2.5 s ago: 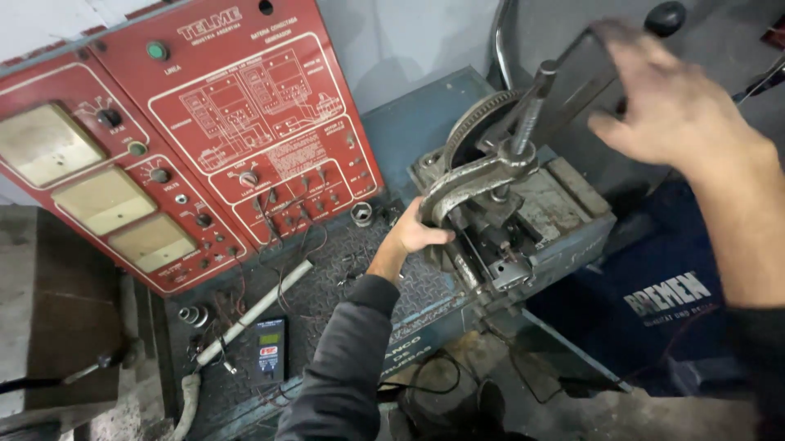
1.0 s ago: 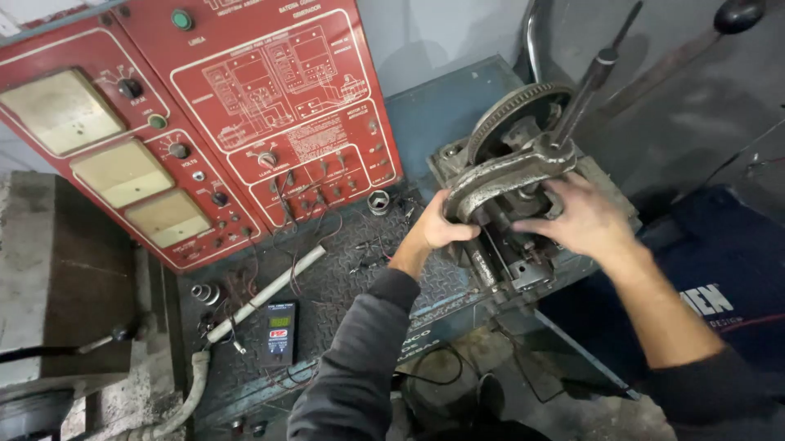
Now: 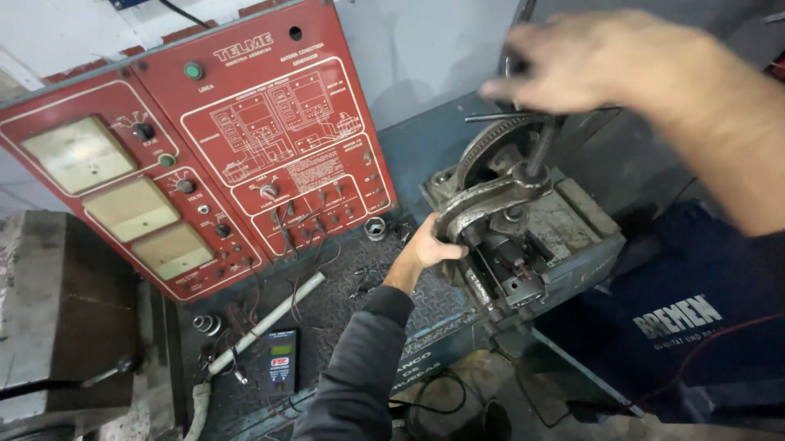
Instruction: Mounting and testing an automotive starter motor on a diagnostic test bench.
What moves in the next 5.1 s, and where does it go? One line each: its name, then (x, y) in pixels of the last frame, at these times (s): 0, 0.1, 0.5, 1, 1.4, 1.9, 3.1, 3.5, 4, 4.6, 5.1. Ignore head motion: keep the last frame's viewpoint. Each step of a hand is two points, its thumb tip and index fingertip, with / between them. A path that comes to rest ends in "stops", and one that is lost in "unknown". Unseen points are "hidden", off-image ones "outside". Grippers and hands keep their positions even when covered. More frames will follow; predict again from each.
steel clamp screw with T-handle: (552, 120) (557, 112) (560, 118) (564, 125) (564, 125) (571, 114) (555, 107) (547, 132) (535, 143) (504, 110) (526, 136)
left hand: (463, 252)/(462, 219) (462, 252)/(461, 218) (460, 256)/(464, 213) (457, 263)/(471, 218) (456, 258)/(471, 217) (460, 255)/(461, 218) (457, 252)/(450, 222) (457, 253)/(450, 222) (455, 240)/(449, 211) (449, 238)/(442, 212) (453, 244)/(443, 218)
right hand: (493, 102)/(514, 57) (528, 89)/(563, 42) (505, 150)/(532, 122) (525, 100)/(557, 63) (538, 136)/(572, 139) (556, 120)/(592, 116) (540, 95)/(575, 61) (497, 93)/(535, 85) (496, 117)/(510, 110) (498, 166)/(486, 129) (531, 142)/(557, 113)

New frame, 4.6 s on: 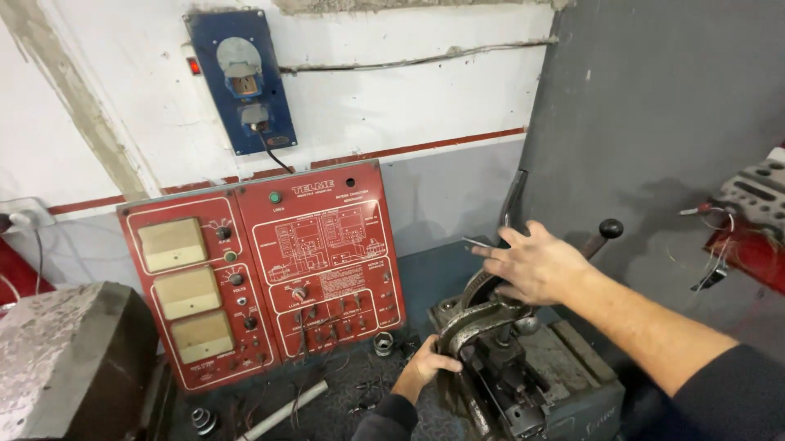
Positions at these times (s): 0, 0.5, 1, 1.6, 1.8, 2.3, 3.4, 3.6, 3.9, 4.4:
steel clamp screw with T-handle: (505, 255) (522, 275) (524, 264) (529, 273) (539, 276) (534, 269) (521, 279) (521, 276) (525, 271) (520, 279)
left hand: (458, 364)/(454, 339) (463, 371)/(454, 345) (464, 381)/(457, 352) (468, 385)/(459, 354) (467, 386)/(463, 356) (471, 387)/(465, 356) (468, 390)/(463, 357) (467, 388)/(462, 357) (469, 388)/(461, 357) (473, 391)/(461, 358)
right hand: (499, 293)/(491, 265) (523, 277)/(543, 260) (515, 247)/(539, 237) (530, 255)/(563, 256) (519, 314)/(544, 315) (533, 268)/(576, 275) (458, 258)/(474, 245) (490, 257)/(493, 237) (537, 274)/(513, 248) (528, 299)/(533, 276)

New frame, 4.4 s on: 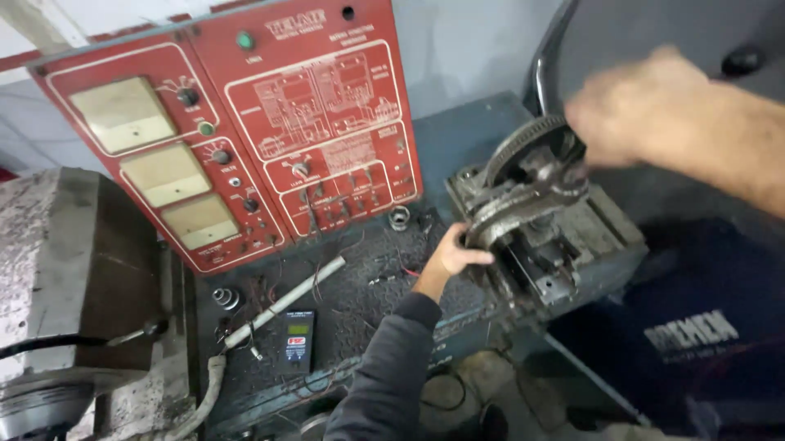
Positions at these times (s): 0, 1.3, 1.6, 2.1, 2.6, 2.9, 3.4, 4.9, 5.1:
steel clamp screw with T-handle: (581, 147) (637, 155) (643, 168) (623, 144) (612, 135) (604, 131) (623, 143) (625, 136) (624, 132)
left hand: (488, 262)/(474, 229) (675, 253)/(664, 203) (694, 218)/(673, 192) (665, 162)/(596, 103) (599, 161)/(636, 101) (624, 173)/(637, 121) (669, 169)/(631, 149) (654, 183)/(621, 114) (617, 131)/(605, 91)
right hand: (591, 175)/(600, 141) (605, 385)/(591, 379) (581, 393)/(567, 381) (481, 269)/(485, 249) (456, 252)/(470, 224) (461, 263)/(478, 233) (461, 259)/(476, 242) (468, 254)/(479, 237) (461, 257)/(466, 232)

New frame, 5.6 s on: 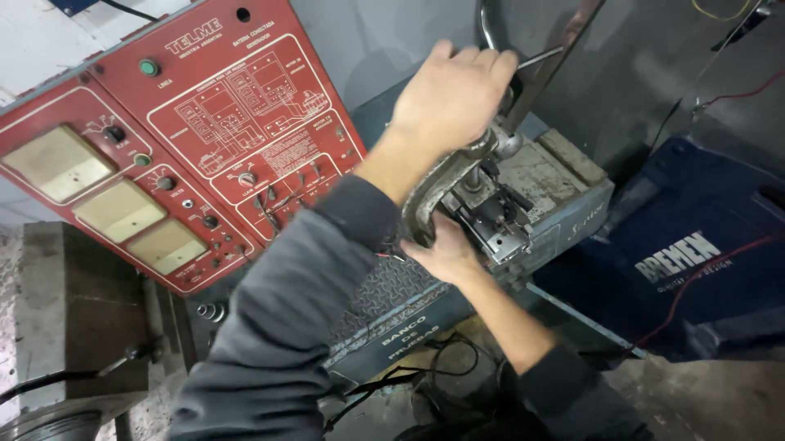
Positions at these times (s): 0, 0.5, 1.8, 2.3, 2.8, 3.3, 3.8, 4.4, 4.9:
steel clamp screw with T-handle: (491, 76) (481, 89) (471, 87) (478, 88) (479, 81) (493, 75) (466, 102) (480, 77) (480, 77)
left hand: (498, 114)/(516, 70) (503, 99)/(510, 71) (468, 166)/(430, 146) (466, 167)/(428, 147) (459, 164)/(425, 145) (435, 160)/(423, 144) (439, 164)/(422, 148) (405, 374)/(402, 365) (433, 334)/(428, 329)
right hand: (408, 242)/(422, 219) (481, 227)/(507, 209) (486, 84)/(454, 77) (500, 81)/(451, 87) (494, 111)/(479, 75) (530, 126)/(468, 73) (392, 128)/(462, 49) (554, 312)/(563, 315) (538, 284)/(549, 276)

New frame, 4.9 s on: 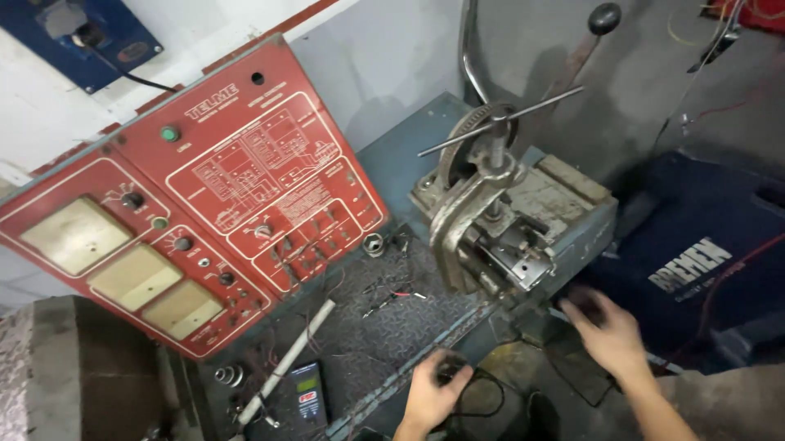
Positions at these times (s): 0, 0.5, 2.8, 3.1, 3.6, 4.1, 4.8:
red jumper cable with metal clamps: hidden hidden hidden (600, 267) (583, 301) (555, 303) (556, 290)
left hand: (470, 375)/(464, 371) (506, 327)/(498, 315) outside/(467, 440) outside outside outside outside
right hand: (566, 311)/(574, 302) (533, 260)/(543, 255) unknown

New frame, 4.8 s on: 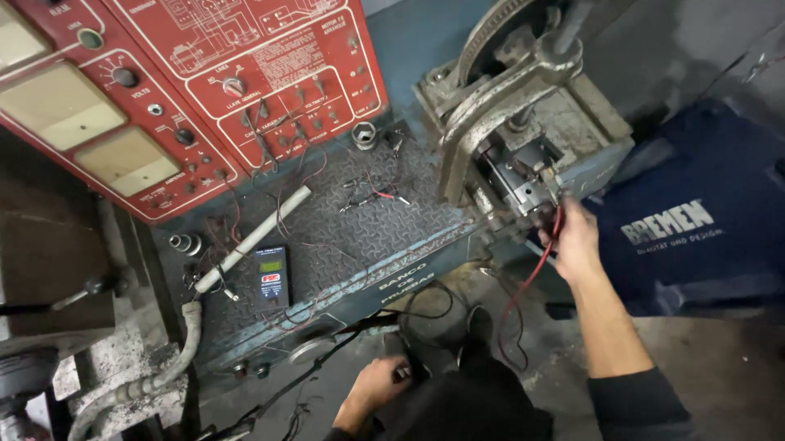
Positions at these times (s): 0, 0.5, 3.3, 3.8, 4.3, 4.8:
red jumper cable with metal clamps: (557, 223) (548, 237) (493, 294) (448, 293) (450, 272) (453, 260)
left hand: (406, 381)/(406, 369) (404, 398)/(400, 390) unknown
right hand: (570, 195)/(554, 210) (617, 277)/(593, 287) (495, 298)/(497, 295) (458, 285)/(450, 291) (452, 267)/(445, 273) (455, 262)/(458, 269)

